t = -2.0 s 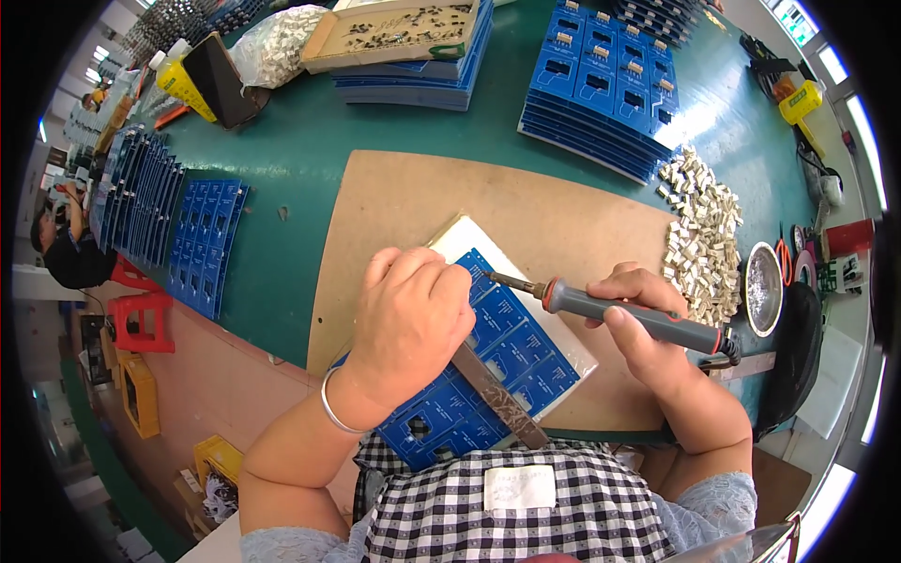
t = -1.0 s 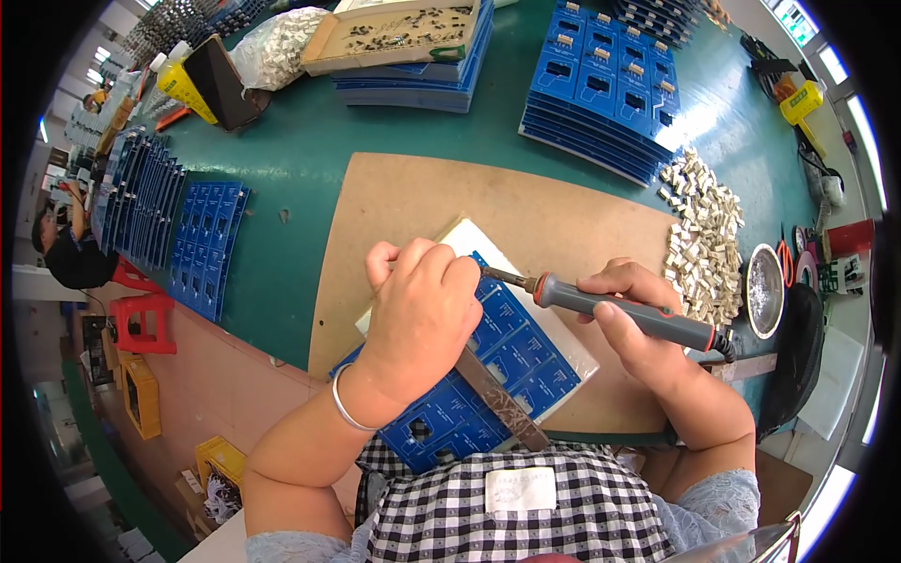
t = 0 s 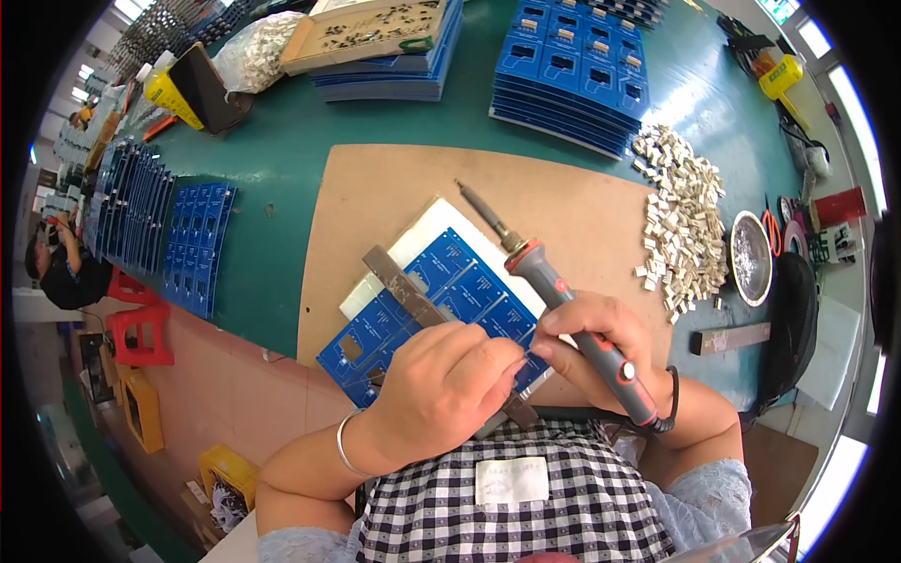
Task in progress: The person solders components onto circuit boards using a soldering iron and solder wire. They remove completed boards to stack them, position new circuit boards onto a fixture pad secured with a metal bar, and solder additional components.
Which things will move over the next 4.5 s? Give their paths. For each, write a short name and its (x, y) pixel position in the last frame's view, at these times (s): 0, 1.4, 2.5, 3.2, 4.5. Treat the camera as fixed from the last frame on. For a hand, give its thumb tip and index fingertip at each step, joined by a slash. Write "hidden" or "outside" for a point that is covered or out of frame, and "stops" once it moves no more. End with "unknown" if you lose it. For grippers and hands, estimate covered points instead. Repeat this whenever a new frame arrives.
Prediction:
gray and red soldering iron: (560, 300) (608, 315) (601, 312) (616, 345) (601, 310)
thin solder wire: (527, 353) (474, 305) (464, 284) (480, 314) hidden
left hand: (509, 366)/(511, 355) (453, 317)/(446, 324) (445, 295)/(438, 302) (447, 327)/(453, 328) (465, 338)/(462, 336)
right hand: (530, 365)/(539, 330) (615, 321)/(595, 300) (605, 324)/(587, 296) (617, 362)/(602, 327) (606, 316)/(588, 296)

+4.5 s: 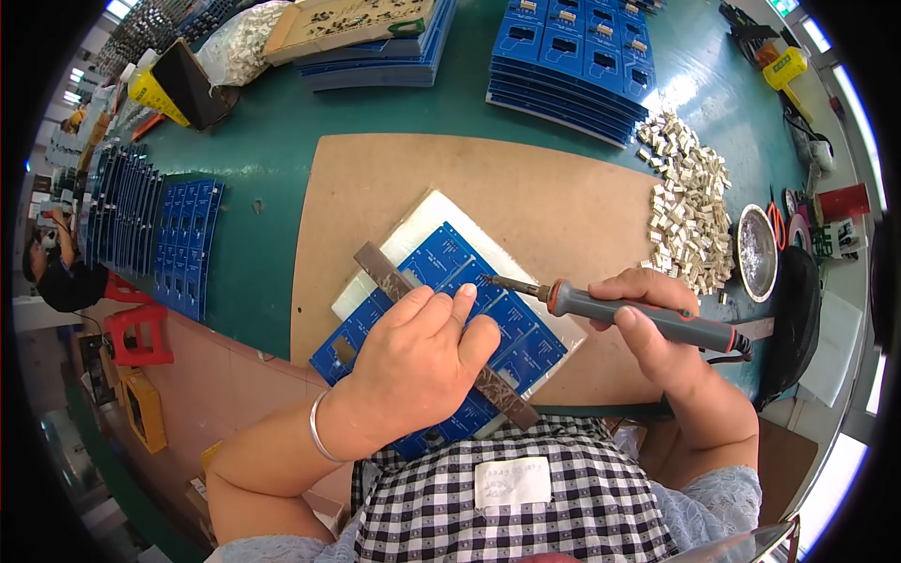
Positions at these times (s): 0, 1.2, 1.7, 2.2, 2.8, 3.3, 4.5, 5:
gray and red soldering iron: (608, 310) (609, 307) (749, 303) (764, 316) (767, 318) (624, 346) (615, 330) (612, 326)
thin solder wire: hidden hidden (478, 330) (484, 321) (469, 310) (481, 310) (478, 304) (469, 284)
left hand: (464, 338)/(461, 336) (467, 340)/(462, 338) (461, 334)/(463, 325) (462, 325)/(480, 295) (445, 317)/(445, 319) (449, 317)/(454, 320) (453, 309)/(455, 312) (446, 291)/(446, 295)
right hand: (613, 317)/(593, 294) (616, 311)/(594, 292) (770, 314)/(756, 288) (756, 307)/(762, 290) (793, 324)/(773, 296) (630, 356)/(610, 330) (628, 334)/(603, 310) (621, 333)/(602, 313)

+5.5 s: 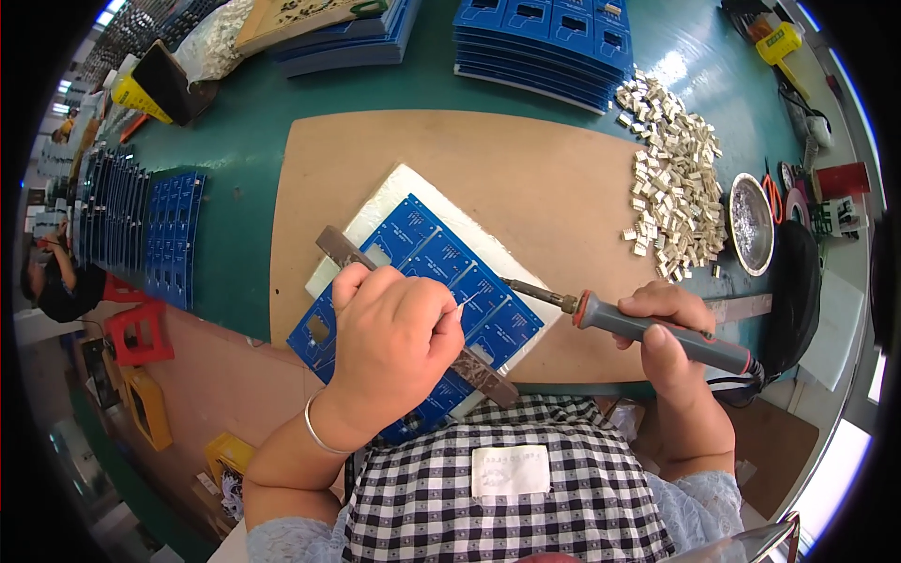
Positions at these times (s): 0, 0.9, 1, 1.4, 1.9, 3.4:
left hand: (444, 307)/(444, 318) (458, 303)/(461, 312) (456, 304)/(461, 311) (458, 330)/(466, 319) (464, 329)/(479, 309) (459, 301)/(463, 301)
right hand: (646, 334)/(624, 311) (622, 345)/(606, 314) (625, 342)/(607, 314) (632, 342)/(613, 314) (624, 337)/(607, 313) (628, 330)/(605, 305)

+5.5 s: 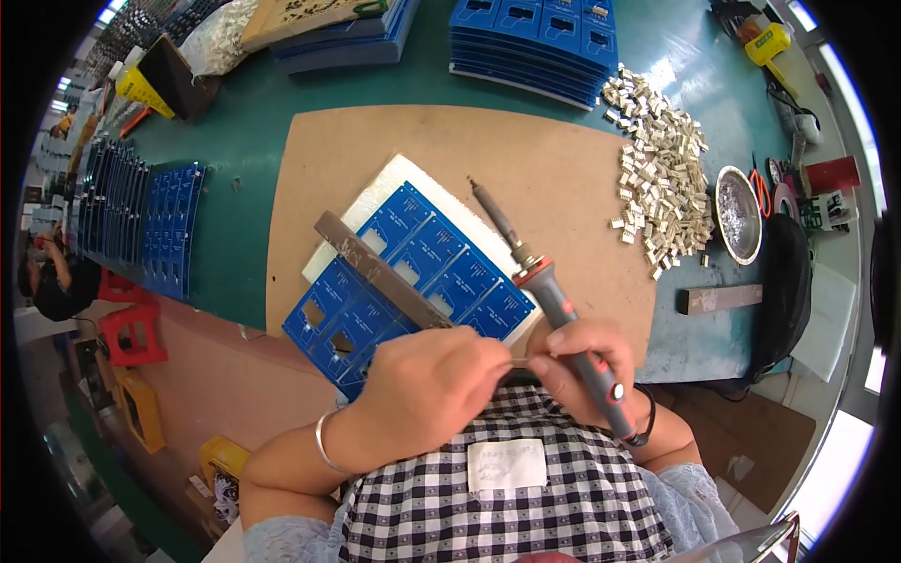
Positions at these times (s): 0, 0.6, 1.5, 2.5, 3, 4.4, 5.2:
gray and red soldering iron: (555, 303) (621, 332) (605, 324) (642, 340) (633, 340) (633, 338) (634, 321)
thin solder wire: (518, 362) (461, 311) (461, 306) (496, 320) (495, 319) hidden (515, 349)
left hand: (495, 366)/(496, 361) (427, 328)/(424, 337) (430, 325)/(428, 329) (462, 337)/(458, 347) (464, 334)/(460, 347) (484, 354)/(491, 345) (481, 353)/(492, 346)
right hand: (524, 373)/(535, 344) (638, 345)/(616, 314) (622, 334)/(599, 309) (655, 352)/(632, 326) (643, 352)/(624, 328) (646, 347)/(624, 324) (642, 331)/(620, 310)

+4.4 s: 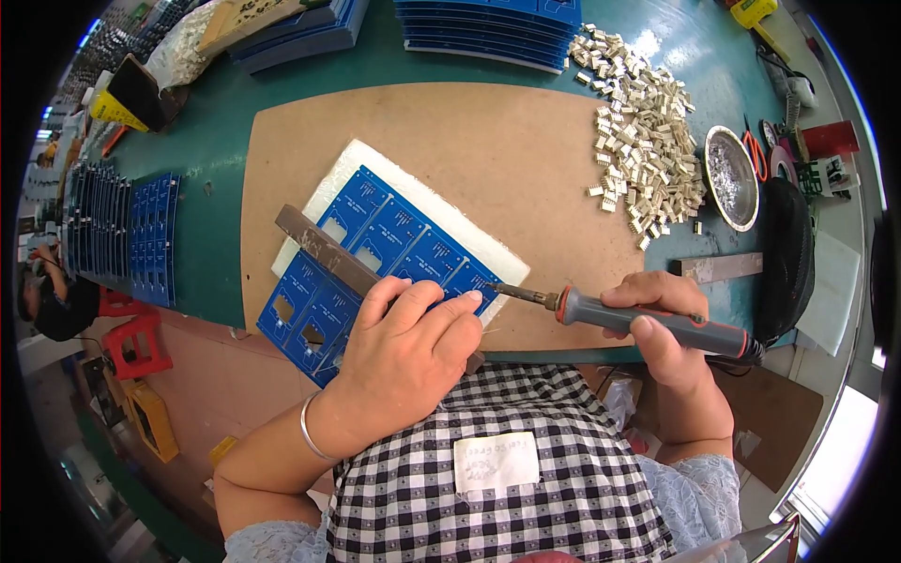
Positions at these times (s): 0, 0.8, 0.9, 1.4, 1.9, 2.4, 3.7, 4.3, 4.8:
gray and red soldering iron: (617, 317) (616, 297) (628, 292) (629, 305) (620, 307) (611, 305) (609, 301) (629, 331) (622, 329)
thin solder wire: hidden (490, 332) (491, 331) (490, 336) (452, 283) (454, 286) (457, 281) (473, 312) (475, 307)
left hand: (458, 339)/(463, 329) (455, 338)/(464, 331) (456, 338)/(465, 330) (456, 342)/(459, 335) (419, 302)/(421, 294) (421, 304)/(423, 301) (425, 294)/(428, 293) (443, 323)/(444, 326) (447, 317)/(448, 320)
right hand: (631, 327)/(606, 301) (624, 309)/(601, 285) (646, 301)/(615, 277) (653, 314)/(621, 286) (634, 320)/(606, 290) (626, 315)/(598, 291) (627, 312)/(599, 285) (651, 343)/(621, 314) unknown

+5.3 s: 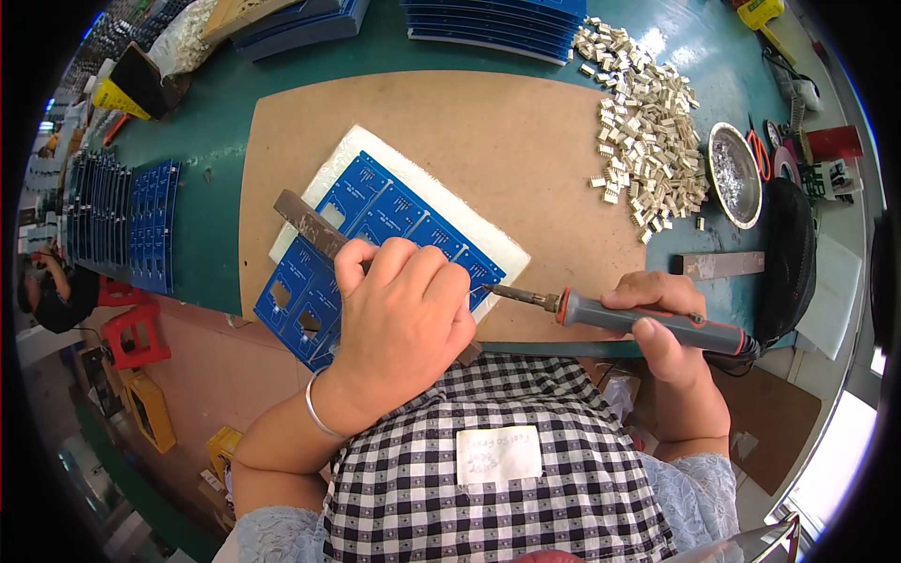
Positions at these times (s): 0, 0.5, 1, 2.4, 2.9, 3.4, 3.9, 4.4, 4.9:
gray and red soldering iron: (617, 318) (629, 312) (636, 321) (749, 262) (749, 262) (749, 262) (749, 262) (749, 262) hidden
thin solder wire: (476, 290) (428, 271) (344, 261) hidden hidden hidden hidden hidden hidden
blue circuit board panel: (373, 277) (373, 277) (373, 277) (373, 277) (372, 281) (126, 264) (167, 208) (144, 232) (144, 232)
flat metal bar: (373, 279) (373, 279) (373, 279) (373, 279) (352, 263) (582, 214) (563, 221) stops
white foam fixture pad: (396, 249) (396, 249) (396, 249) (396, 249) (396, 249) (396, 249) (394, 250) (401, 235) outside
left hand: (446, 294)/(449, 299) (401, 283)/(399, 281) (333, 273)/(324, 271) (243, 318)/(251, 332) (352, 340)/(369, 318) (123, 305)/(105, 290) (150, 275)/(143, 246) (127, 264)/(139, 243) unknown
right hand: (635, 333)/(606, 300) (645, 322)/(617, 293) (650, 330)/(622, 300) (750, 269)/(734, 240) (386, 274)/(357, 224) (588, 206)/(576, 151) (507, 314)/(476, 249) (498, 277)/(495, 232) outside

